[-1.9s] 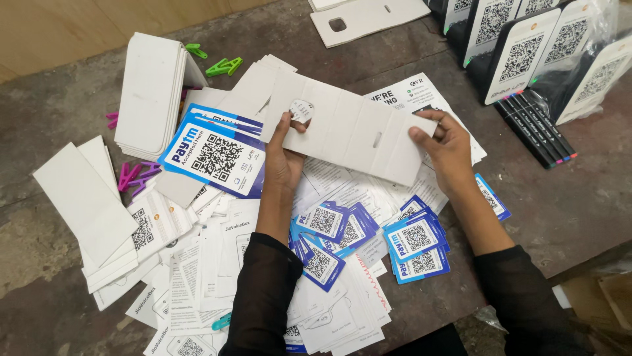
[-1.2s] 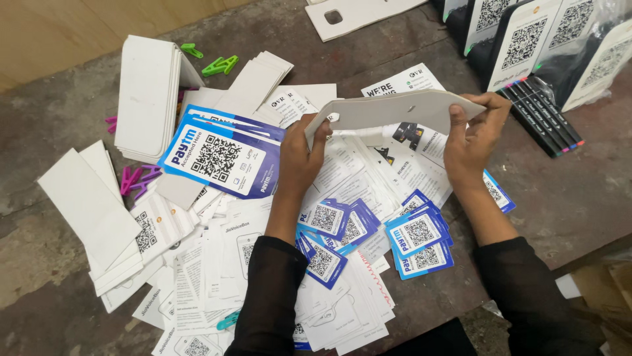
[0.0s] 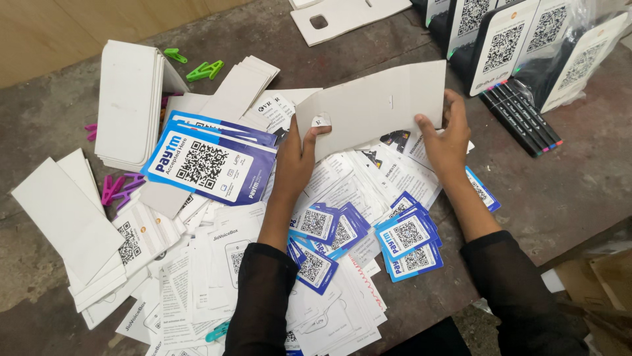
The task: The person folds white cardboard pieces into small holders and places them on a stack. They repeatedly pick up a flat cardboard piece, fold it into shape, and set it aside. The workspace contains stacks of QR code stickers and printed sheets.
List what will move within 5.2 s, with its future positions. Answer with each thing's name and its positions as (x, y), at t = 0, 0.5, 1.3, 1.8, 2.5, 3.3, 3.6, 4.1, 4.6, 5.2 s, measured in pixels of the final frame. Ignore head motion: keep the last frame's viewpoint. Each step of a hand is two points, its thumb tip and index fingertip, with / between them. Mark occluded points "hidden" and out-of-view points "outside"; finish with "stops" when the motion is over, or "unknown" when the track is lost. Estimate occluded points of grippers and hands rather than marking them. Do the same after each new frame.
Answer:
white cardboard piece with window and slot: (370, 107) (354, 88) (346, 15) (344, 9) stops
left hand: (313, 127)/(310, 111) (306, 122)/(303, 112) (309, 115)/(303, 99) (311, 114)/(313, 106) (313, 115)/(323, 114) (311, 116)/(324, 120) (310, 116)/(326, 121) (310, 117)/(326, 122) (308, 120)/(321, 128) (324, 201)/(314, 174)
right hand: (418, 117)/(440, 93) (379, 121)/(372, 121) (361, 30)/(359, 33) (362, 19)/(359, 22) (358, 18)/(354, 22) (368, 25)/(356, 28) (364, 25)/(354, 28) (336, 52)/(335, 59) (338, 217)/(330, 182) (330, 205)/(321, 180)

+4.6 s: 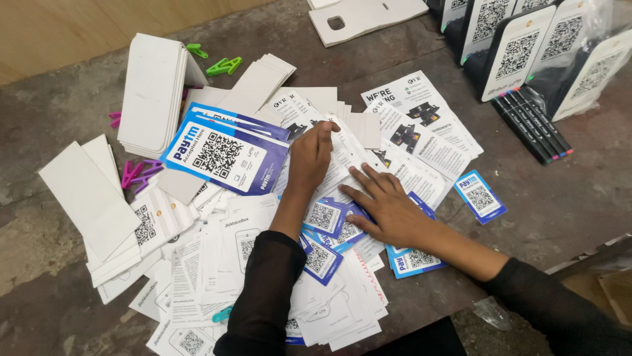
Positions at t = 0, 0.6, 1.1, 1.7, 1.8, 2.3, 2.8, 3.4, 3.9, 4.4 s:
stack of large blue Paytm QR cards: (223, 151) (223, 151) (223, 151) (223, 151) (223, 151) (214, 155) (196, 172) stops
left hand: (325, 124)/(336, 132) (336, 203)/(328, 176) (356, 137)/(350, 113) (338, 148)/(327, 135) (339, 149)/(329, 134) (307, 120)/(286, 98) (282, 154)/(242, 133) (276, 148)/(259, 128) (280, 149)/(261, 134) (271, 148)/(259, 134)
right hand: (349, 218)/(343, 184) (342, 207)/(334, 182) (332, 210)/(320, 189) (347, 193)/(341, 184) (356, 178)/(350, 170) (358, 173)/(353, 162) (357, 174)/(353, 162) (355, 173)/(350, 161) (347, 159)/(340, 139) (274, 134)/(259, 128)

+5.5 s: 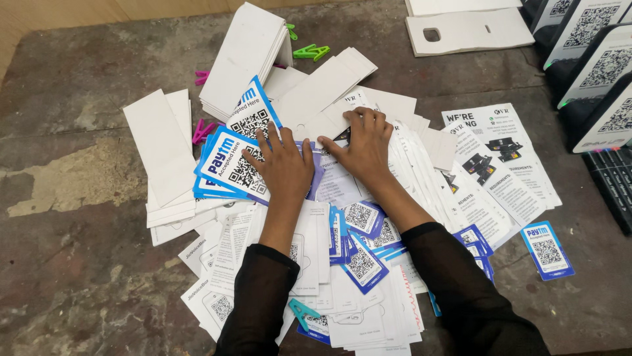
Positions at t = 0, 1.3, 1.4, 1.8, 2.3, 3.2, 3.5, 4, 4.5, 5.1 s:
T-shaped white cardboard piece: (314, 94) (342, 67) (339, 65) (342, 65) (334, 75) (303, 96) (305, 96) (418, 97) (515, 134) (472, 133)
left hand: (306, 142)/(286, 134) (324, 140)/(320, 129) (340, 139)/(331, 123) (330, 110)/(340, 103) (327, 111)/(340, 109) (329, 111)/(336, 108) (333, 113)/(334, 112) (375, 143)/(364, 132) (455, 168)/(456, 154) (480, 153)/(476, 137)
right hand: (321, 143)/(346, 116) (387, 101)/(385, 89) (387, 101)/(381, 88) (379, 105)/(375, 98) (376, 109)/(369, 105) (353, 139)/(342, 102) (355, 140)/(341, 106) (445, 154)/(464, 111) (497, 182)/(534, 148) (494, 185)/(531, 149)

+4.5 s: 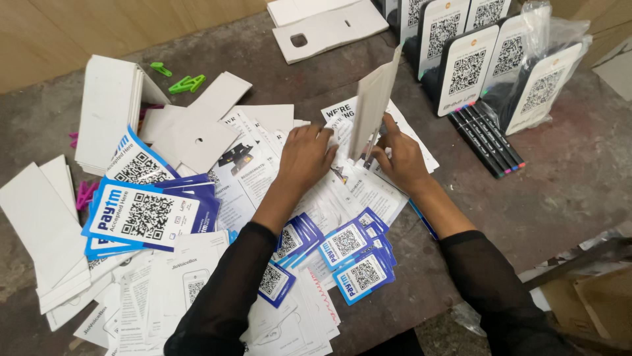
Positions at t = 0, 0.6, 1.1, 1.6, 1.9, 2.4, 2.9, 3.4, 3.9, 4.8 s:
T-shaped white cardboard piece: (373, 104) (347, 108) (373, 82) (320, 58) (327, 57) (319, 63) (321, 60) (322, 61) (319, 61) (309, 59)
left hand: (332, 147)/(329, 135) (352, 128)/(347, 114) (344, 110)/(346, 99) (308, 98)/(303, 103) (318, 95)/(310, 101) (320, 96)/(316, 91) (320, 96)/(317, 89) (320, 98)/(317, 90) (320, 97)/(317, 89) (304, 101)/(303, 95)
right hand: (371, 150)/(384, 113) (365, 154)/(377, 115) (383, 128)/(400, 89) (348, 95)/(338, 67) (348, 98)/(340, 69) (345, 101)/(340, 82) (348, 99)/(339, 80) (351, 89)/(336, 78) (348, 99)/(340, 79) (308, 142)/(306, 117)

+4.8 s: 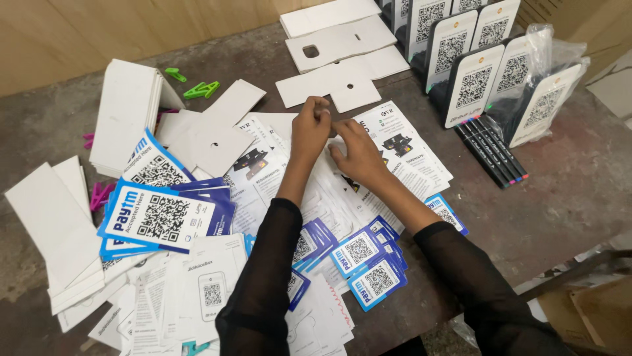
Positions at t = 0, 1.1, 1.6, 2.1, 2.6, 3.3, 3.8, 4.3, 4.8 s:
T-shaped white cardboard piece: (216, 124) (217, 120) (252, 108) (256, 128) (264, 126) (252, 128) (262, 126) (262, 129) (297, 107)
left hand: (326, 111)/(325, 105) (250, 152)/(222, 142) (271, 160)/(246, 136) (273, 178)/(260, 145) (215, 138)/(205, 133) (218, 143)/(198, 134) (185, 140)/(175, 129) (184, 145)/(177, 127) (173, 149)/(181, 140)
right hand: (332, 150)/(331, 126) (272, 179)/(268, 172) (285, 156)/(281, 127) (276, 182)/(267, 145) (260, 182)/(265, 144) (263, 185)/(273, 150) (268, 181)/(268, 146) (271, 185)/(274, 149) (297, 158)/(313, 127)

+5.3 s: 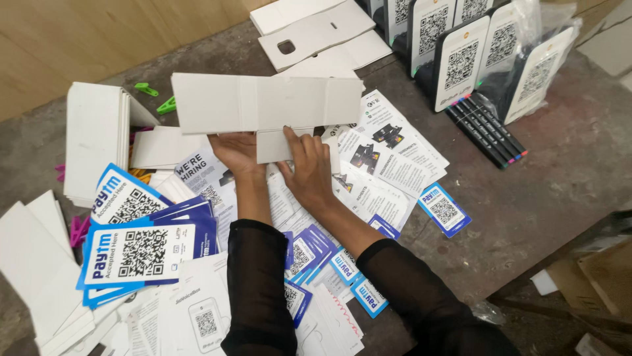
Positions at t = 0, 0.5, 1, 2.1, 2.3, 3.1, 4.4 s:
T-shaped white cardboard piece: (269, 103) (260, 109) (303, 63) (315, 65) (314, 65) (320, 65) (320, 65)
left hand: (204, 125)/(220, 105) (225, 122)/(236, 110) (231, 106)/(226, 92) (270, 108)/(274, 101) (270, 108)/(275, 103) (275, 111)/(278, 105) (289, 120)/(285, 98)
right hand: (277, 162)/(287, 127) (281, 162)/(279, 125) (334, 105)/(323, 70) (345, 101)/(328, 77) (351, 95)/(328, 78) (398, 87)/(398, 78) (397, 79)/(400, 77)

